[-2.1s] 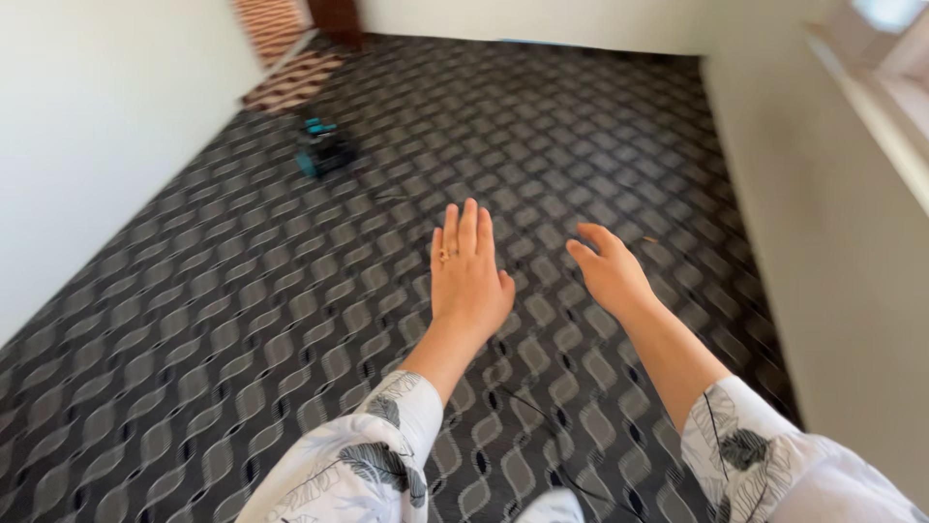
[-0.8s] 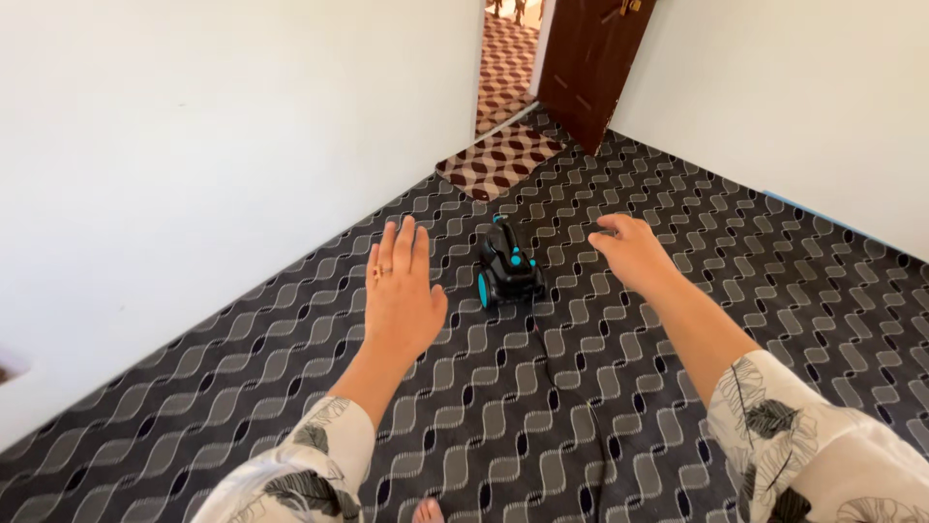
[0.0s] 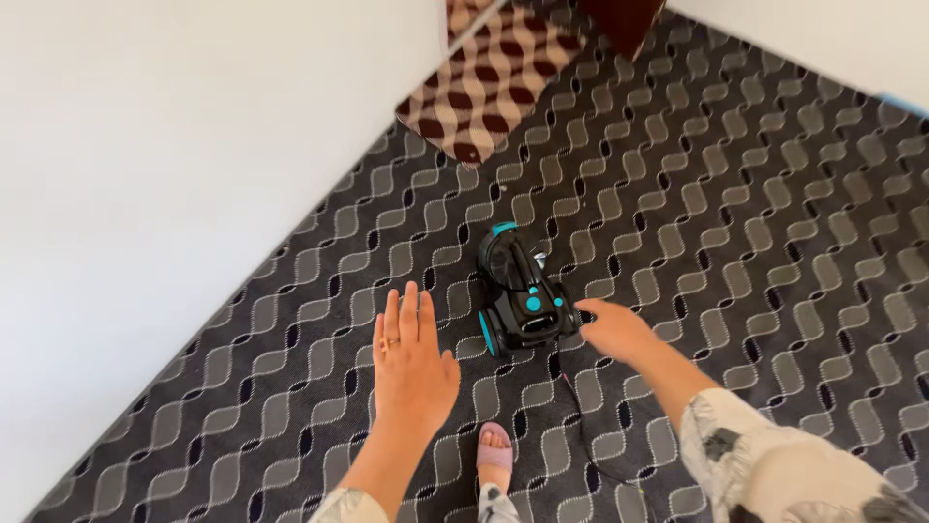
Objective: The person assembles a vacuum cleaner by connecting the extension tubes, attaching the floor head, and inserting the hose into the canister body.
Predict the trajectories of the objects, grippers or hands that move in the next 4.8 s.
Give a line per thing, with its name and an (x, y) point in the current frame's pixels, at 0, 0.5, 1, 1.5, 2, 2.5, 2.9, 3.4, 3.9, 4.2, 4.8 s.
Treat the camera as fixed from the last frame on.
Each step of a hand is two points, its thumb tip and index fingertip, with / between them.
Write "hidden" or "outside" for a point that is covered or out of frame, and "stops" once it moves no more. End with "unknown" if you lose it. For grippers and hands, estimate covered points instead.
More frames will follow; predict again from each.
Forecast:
left hand: (446, 354)/(420, 293) (461, 268)/(453, 223) (460, 261)/(449, 221) (459, 241)/(443, 191) (414, 145)/(388, 69) outside outside outside outside outside outside
right hand: (589, 336)/(581, 307) (564, 307)/(556, 284) (569, 295)/(562, 278) (564, 273)/(566, 242) (515, 172)/(533, 141) outside outside outside outside outside outside

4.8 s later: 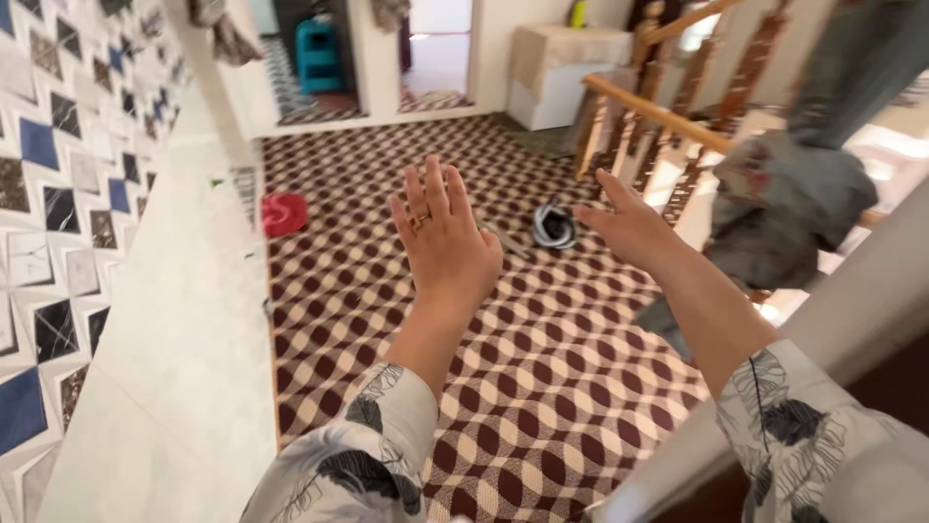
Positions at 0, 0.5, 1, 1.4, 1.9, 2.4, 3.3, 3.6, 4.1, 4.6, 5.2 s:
metal extension tube: (492, 236) (492, 236) (492, 236) (492, 236) (492, 236) (492, 236) (535, 424) (522, 357) (507, 325) (519, 307) (506, 319)
metal extension tube: (496, 227) (496, 227) (496, 227) (496, 227) (496, 227) (496, 227) (542, 393) (532, 337) (513, 304) (529, 293) (511, 289)
coiled grey vacuum hose: (553, 225) (553, 225) (553, 225) (553, 225) (553, 225) (553, 225) (553, 225) (553, 225) (557, 291) (553, 280) (526, 293)
left hand: (478, 232)/(445, 172) (455, 180)/(431, 139) (487, 173)/(476, 145) (488, 161)/(478, 139) (492, 218)/(478, 209) (519, 344)/(510, 350) (533, 412)/(525, 419) (534, 335)/(537, 339) (521, 288)/(520, 293) (531, 276)/(536, 281) (521, 291)/(524, 294)
right hand: (578, 209)/(602, 172) (551, 174)/(566, 158) (578, 180)/(594, 177) (572, 170)/(581, 172) (561, 210)/(565, 214) (570, 341)/(581, 340) (529, 441)/(546, 435) (525, 359)/(528, 359) (542, 323)/(569, 323) (548, 277)/(553, 283) (584, 311)/(590, 320)

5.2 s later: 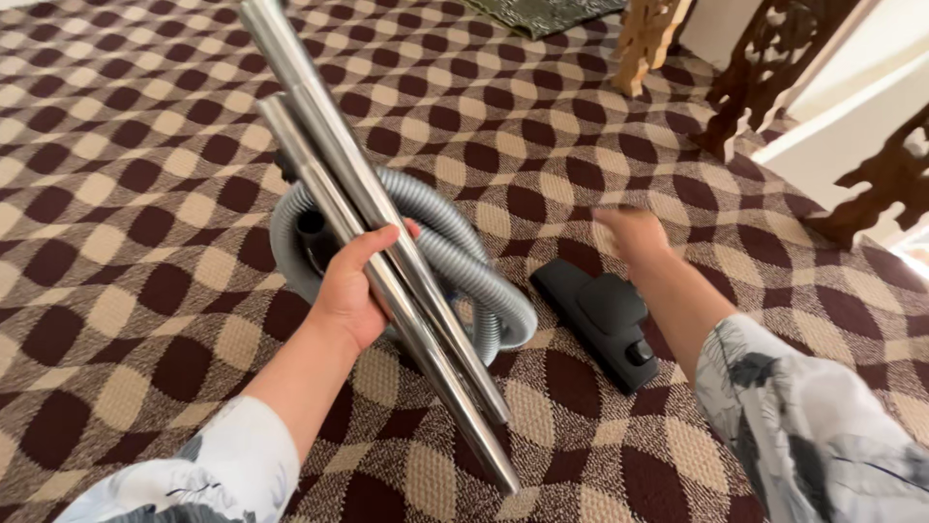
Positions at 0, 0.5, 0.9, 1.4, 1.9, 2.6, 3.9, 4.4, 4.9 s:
metal extension tube: (389, 291) (468, 406) outside outside hidden hidden hidden hidden hidden
metal extension tube: (374, 206) (484, 330) (542, 466) outside hidden hidden hidden hidden hidden
coiled grey vacuum hose: (399, 261) (504, 424) outside outside (655, 414) outside hidden hidden hidden
black vacuum floor head: (598, 320) (695, 439) outside outside (899, 380) outside hidden hidden hidden
left hand: (394, 227)/(410, 229) (505, 365)/(523, 372) (563, 485)/(582, 496) outside (641, 362)/(665, 376) outside unknown
right hand: (594, 213)/(606, 229) (741, 380)/(732, 395) outside outside outside outside unknown

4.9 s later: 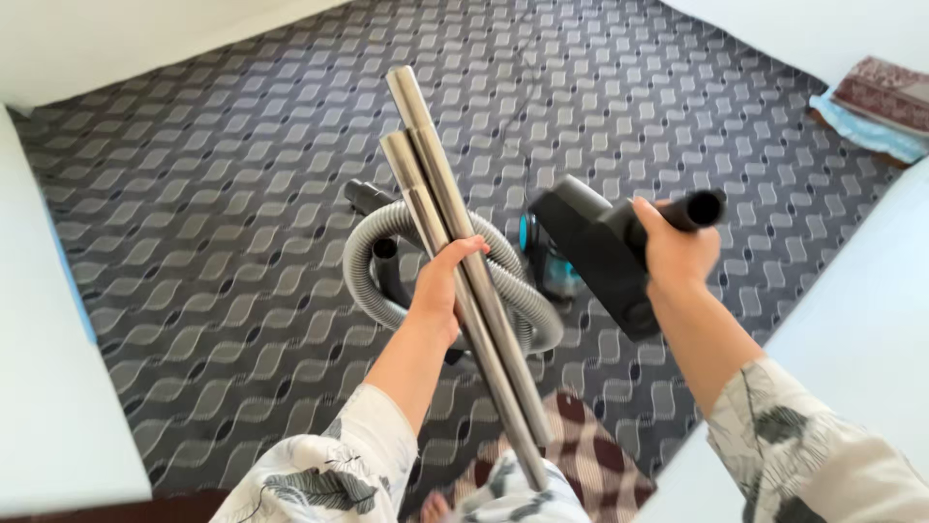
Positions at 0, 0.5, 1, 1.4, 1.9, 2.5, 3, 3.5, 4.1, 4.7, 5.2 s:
metal extension tube: (467, 309) (411, 155) (385, 88) (371, 92) (357, 120) (340, 132) (360, 143) (359, 143) (281, 107) (257, 113) (174, 160)
metal extension tube: (472, 257) (420, 117) (381, 55) (354, 66) (331, 108) (321, 121) (342, 134) (348, 132) (347, 76) (303, 9) (208, 19)
coiled grey vacuum hose: (447, 279) (399, 68) (383, 35) (361, 43) (340, 80) (324, 94) (333, 97) (230, 70) stops
black vacuum floor head: (602, 251) (582, 146) (536, 83) (485, 59) (425, 80) (396, 112) (354, 38) (354, 38) (354, 38) (354, 38) hidden
left hand: (472, 242)/(482, 251) (422, 103)/(431, 116) (386, 51)/(393, 61) (354, 59)/(361, 69) (332, 101)/(337, 108) (327, 116)/(330, 124) (331, 128)/(340, 135) (327, 126)/(341, 138) (254, 77)/(270, 102) (209, 69)/(197, 91) (143, 175)/(142, 200)
right hand: (640, 203)/(651, 209) (612, 112)/(624, 119) (556, 61)/(562, 61) (497, 42)/(513, 37) (436, 79)/(448, 78) (413, 106)/(425, 115) (374, 140)/(375, 141) (370, 139)/(377, 144) (364, 77)/(358, 81) (304, 19)/(309, 24) (226, 30)/(204, 37)

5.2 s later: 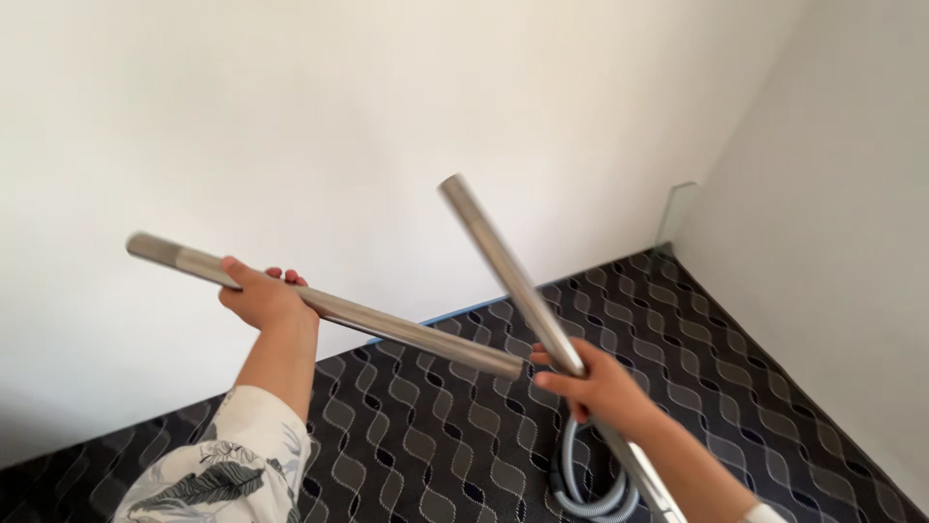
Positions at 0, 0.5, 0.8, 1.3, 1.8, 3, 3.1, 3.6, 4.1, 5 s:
metal extension tube: (327, 305) (342, 269) (247, 263) (233, 245) (209, 227) (167, 206) (146, 167) (173, 249) (170, 246) (163, 206)
metal extension tube: (566, 356) (497, 309) (532, 316) (549, 314) (554, 319) (504, 316) (486, 303) (481, 299) (530, 274) (482, 304)
left hand: (223, 265)/(241, 272) (370, 267)/(379, 274) (269, 244)/(292, 250) (274, 233)/(281, 251) (290, 229)/(273, 240) (264, 211)/(258, 228) (248, 184)/(250, 201) (279, 240)/(287, 263) (286, 229)/(298, 247) (309, 228)/(308, 250)
right hand: (540, 376)/(545, 350) (498, 331)/(501, 334) (527, 320)/(546, 340) (518, 317)/(542, 329) (514, 317)/(547, 329) (505, 341)/(510, 331) (480, 349)/(503, 340) (489, 310)/(488, 299) (472, 279)/(479, 259) (467, 324)/(467, 311)

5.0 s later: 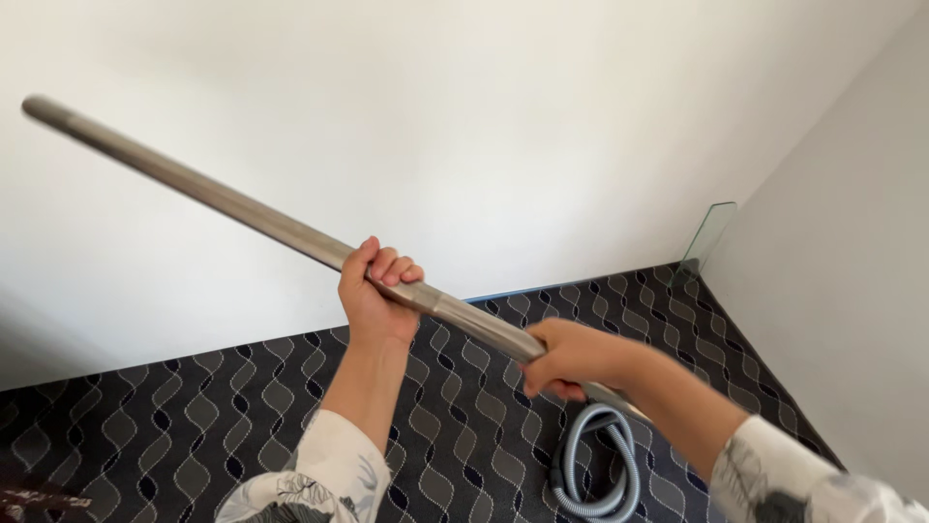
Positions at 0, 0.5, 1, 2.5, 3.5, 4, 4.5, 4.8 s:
metal extension tube: (215, 195) (264, 272) (275, 120) (301, 253) (558, 403) (649, 519) outside outside
metal extension tube: (552, 357) (653, 344) (560, 384) (539, 399) outside outside hidden hidden
left hand: (372, 239)/(366, 264) (369, 257)/(380, 279) (393, 186)/(393, 217) (408, 281)/(405, 306) (547, 376)/(561, 396) (611, 391)/(616, 405) (608, 440)/(612, 461) (601, 513)/outside
right hand: (531, 378)/(531, 360) (530, 333)/(537, 309) (477, 379)/(505, 378) (507, 407)/(510, 397) outside outside outside outside

